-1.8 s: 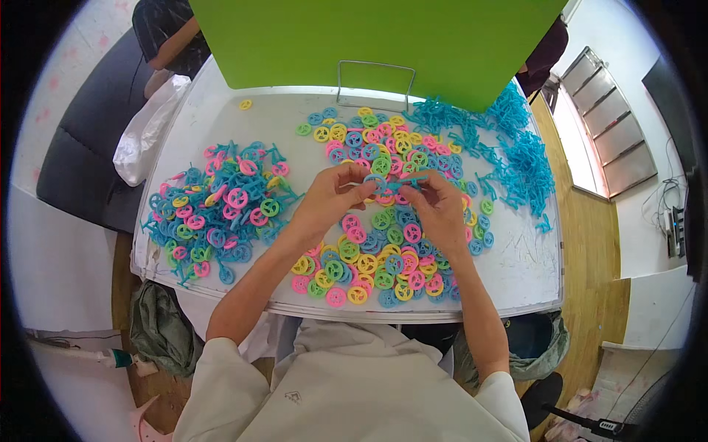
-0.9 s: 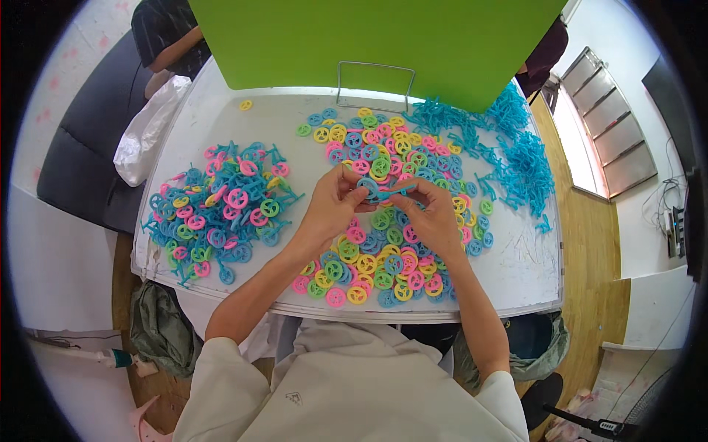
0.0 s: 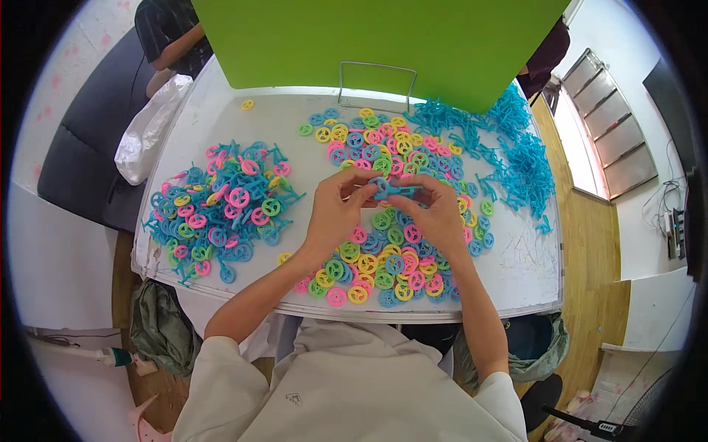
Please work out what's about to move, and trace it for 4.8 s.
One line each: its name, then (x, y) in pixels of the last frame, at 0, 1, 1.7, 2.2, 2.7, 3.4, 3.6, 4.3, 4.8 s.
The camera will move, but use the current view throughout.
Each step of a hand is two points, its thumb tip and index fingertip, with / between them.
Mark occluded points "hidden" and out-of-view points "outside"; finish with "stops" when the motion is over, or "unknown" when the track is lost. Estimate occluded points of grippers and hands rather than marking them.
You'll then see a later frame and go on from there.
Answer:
blue plastic wheel: (378, 187) (386, 190) (356, 180) (329, 151) hidden hidden hidden hidden hidden
teal toy bicycle frame: (397, 191) (406, 195) (374, 188) (334, 176) hidden hidden hidden hidden hidden
teal toy bicycle frame: hidden hidden hidden (485, 180) (457, 159) (410, 185) (411, 185) (397, 195) (398, 197)
left hand: (374, 186)/(380, 177) (377, 191)/(389, 178) (345, 168)/(361, 167) (322, 142)/(338, 137) (284, 158)/(291, 142) (377, 190)/(385, 171) (375, 181)/(378, 168) (367, 190)/(369, 185) (374, 180)/(380, 175)
right hand: (394, 194)/(395, 185) (400, 191)/(393, 195) (389, 203)/(394, 195) (483, 185)/(487, 174) (468, 156)/(456, 153) (398, 190)/(394, 180) (398, 189)/(395, 179) (385, 196)/(386, 183) (392, 200)/(394, 189)

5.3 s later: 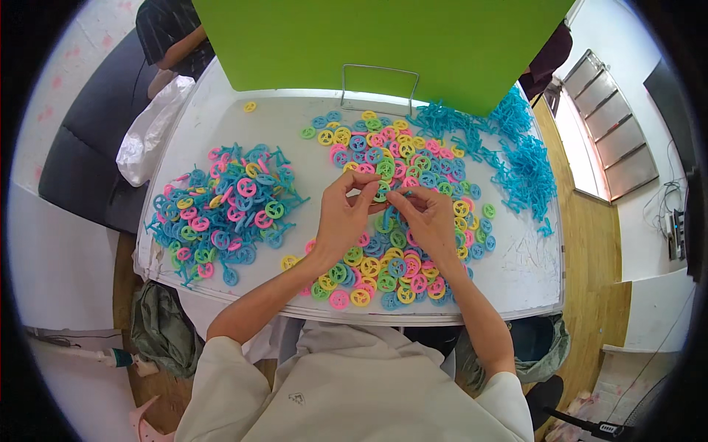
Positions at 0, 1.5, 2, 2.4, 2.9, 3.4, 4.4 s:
green plastic wheel: (381, 193) hidden hidden hidden hidden (414, 212) hidden
teal toy bicycle frame: (400, 194) (411, 183) (413, 190) (406, 194) (403, 197) (416, 192) (294, 144)
green plastic wheel: hidden (382, 172) (388, 189) (384, 189) (383, 192) (397, 188) hidden
left hand: (375, 183)/(378, 180) (377, 173)/(382, 156) (388, 182)/(387, 178) (383, 185)/(385, 182) (378, 187)/(382, 183) (382, 187)/(399, 177) (282, 134)/(288, 128)
right hand: (392, 197)/(393, 197) (413, 188)/(419, 178) (415, 195)/(414, 186) (410, 198)/(411, 189) (405, 203)/(408, 197) (414, 188)/(406, 192) (508, 172)/(516, 165)

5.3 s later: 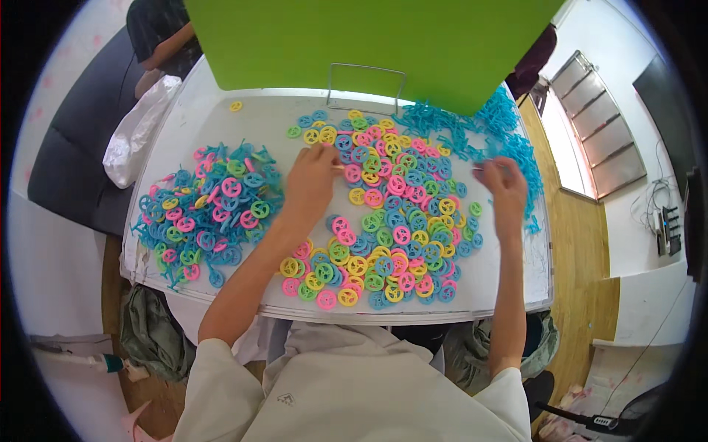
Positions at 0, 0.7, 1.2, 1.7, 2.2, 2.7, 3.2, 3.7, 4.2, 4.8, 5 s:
yellow plastic wheel: (337, 167) (363, 181) (370, 189) (365, 188) (375, 186) (373, 184) (365, 180) hidden hidden hidden hidden
teal toy bicycle frame: (480, 167) (385, 179) (395, 190) (392, 189) (393, 190) (391, 188) (378, 192) (388, 204) (404, 180) (384, 195) (381, 203)
yellow plastic wheel: hidden hidden hidden hidden hidden hidden hidden (358, 199) (360, 181) stops
left hand: (337, 170)/(339, 158) (364, 174)/(367, 174) (371, 183)/(374, 183) (363, 186)/(364, 184) (368, 181)/(375, 174) (366, 181)/(370, 174) (356, 170)/(361, 165) (367, 189)/(369, 181) (363, 186)/(357, 178) (367, 185)/(370, 182) (367, 184)/(367, 181)
right hand: (488, 166)/(487, 159) (391, 192)/(390, 176) (389, 198)/(395, 180) (380, 192)/(383, 188) (389, 192)/(388, 184) (384, 188)/(384, 185) (388, 196)/(382, 178) (390, 203)/(388, 190) (406, 182)/(405, 167) (391, 203)/(388, 183) (384, 209)/(382, 193)

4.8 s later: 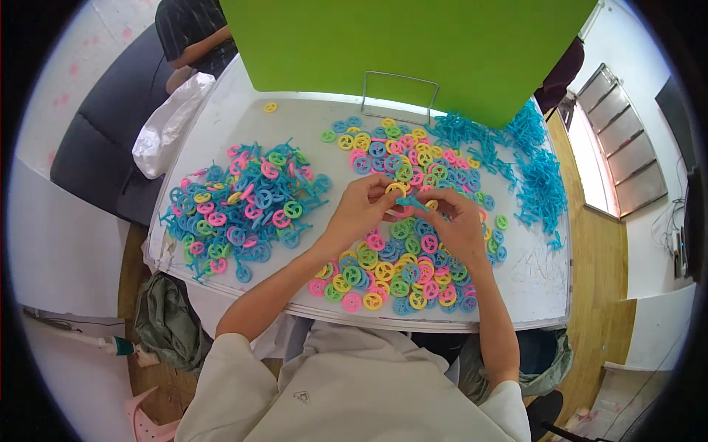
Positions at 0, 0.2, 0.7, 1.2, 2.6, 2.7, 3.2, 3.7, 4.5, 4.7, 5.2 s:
teal toy bicycle frame: (415, 203) (412, 211) (414, 206) (426, 197) (325, 166) (284, 173) hidden hidden hidden hidden hidden
yellow plastic wheel: (396, 191) (396, 191) (396, 199) (410, 193) (313, 175) (274, 182) hidden hidden hidden hidden hidden
white woven sack: (271, 335) (271, 335) (271, 335) (271, 335) (271, 335) (271, 335) (193, 311) (173, 310) (134, 339) (137, 339) (145, 339)
heap of assembled toy bicycles: (241, 206) (241, 206) (241, 206) (241, 206) (241, 206) (241, 206) (240, 209) (235, 213) (226, 226) (235, 218) (230, 218)
left hand: (400, 192)/(402, 189) (400, 191)/(400, 188) (396, 201)/(398, 198) (405, 195)/(413, 188) (252, 316)/(236, 312) (236, 296)/(212, 293) (220, 264)/(217, 258) (195, 318)/(198, 314) (175, 331)/(172, 320) (175, 333)/(173, 321) (178, 342)/(177, 329)
right hand: (422, 212)/(420, 192) (414, 217)/(414, 201) (417, 210)/(420, 208) (428, 194)/(426, 199) (337, 166)/(337, 155) (297, 169)/(293, 157) (240, 201)/(233, 184) (214, 232)/(191, 193) (197, 287)/(174, 292) (202, 309)/(188, 312) (206, 330)/(180, 326)

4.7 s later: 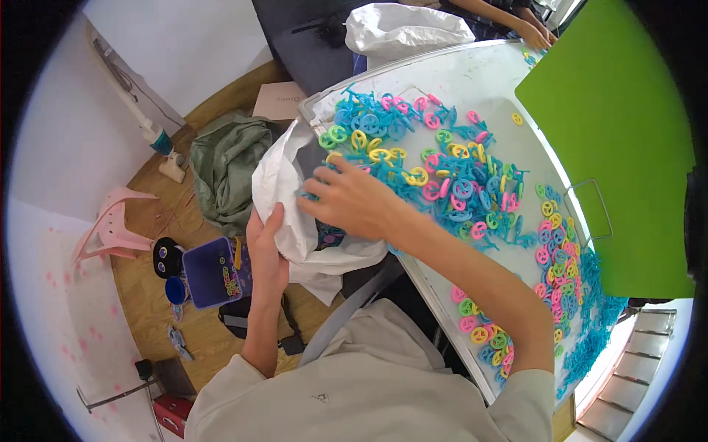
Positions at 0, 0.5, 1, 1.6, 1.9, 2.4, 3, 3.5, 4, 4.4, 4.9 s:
white woven sack: (304, 210) (304, 214) (316, 214) (322, 198) (318, 198) (320, 204) (329, 211) (326, 208) (325, 211) (316, 209) (313, 209)
heap of assembled toy bicycles: (426, 166) (437, 167) (431, 164) (443, 160) (437, 162) (447, 166) (411, 161) (394, 159) (393, 151) (398, 141) (391, 141)
left hand: (278, 204)/(277, 187) (269, 213)/(271, 196) (287, 218)/(285, 201) (283, 205)/(280, 187) (275, 200)/(273, 183) (277, 204)/(276, 186) (291, 212)/(284, 194) (295, 209)/(287, 189) (297, 208)/(290, 189) (295, 210)/(287, 191) (279, 219)/(274, 201)
right hand: (329, 208)/(312, 197) (329, 236)/(313, 213) (344, 205)/(351, 185) (346, 103)/(365, 76) (326, 148)/(338, 117) (334, 193)/(333, 181) (443, 175)/(458, 146) (414, 179)/(427, 144) (405, 209)/(422, 154) (446, 182)/(453, 149) (426, 137)/(437, 116)

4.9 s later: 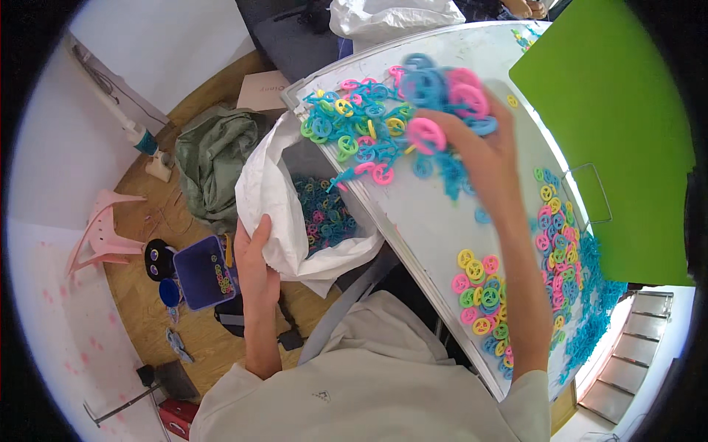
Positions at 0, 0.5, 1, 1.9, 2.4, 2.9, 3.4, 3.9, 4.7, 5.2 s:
white woven sack: (299, 208) (281, 211) (287, 197) (292, 193) (293, 197) (293, 199) (285, 208) (293, 199) stops
heap of assembled toy bicycles: (382, 127) (389, 121) (398, 120) (412, 128) (370, 137) (353, 139) (335, 122) (319, 123) (310, 159) (311, 217)
left hand: (266, 215)/(260, 197) (239, 236)/(239, 215) (244, 204)/(243, 186) (250, 197)/(249, 181) (257, 196)/(254, 180) (262, 193)/(259, 174) (263, 195)/(259, 175) (263, 195)/(259, 177) (263, 194)/(257, 175) (257, 199)/(253, 180)
right hand: (422, 121)/(433, 98) (280, 213)/(290, 186) (323, 103)/(345, 77) (443, 110)/(458, 96) (372, 161)/(392, 121) (346, 165)/(353, 134) (294, 189)/(291, 179) (327, 130)/(338, 105) (300, 161)/(301, 140) (296, 175)/(301, 169)

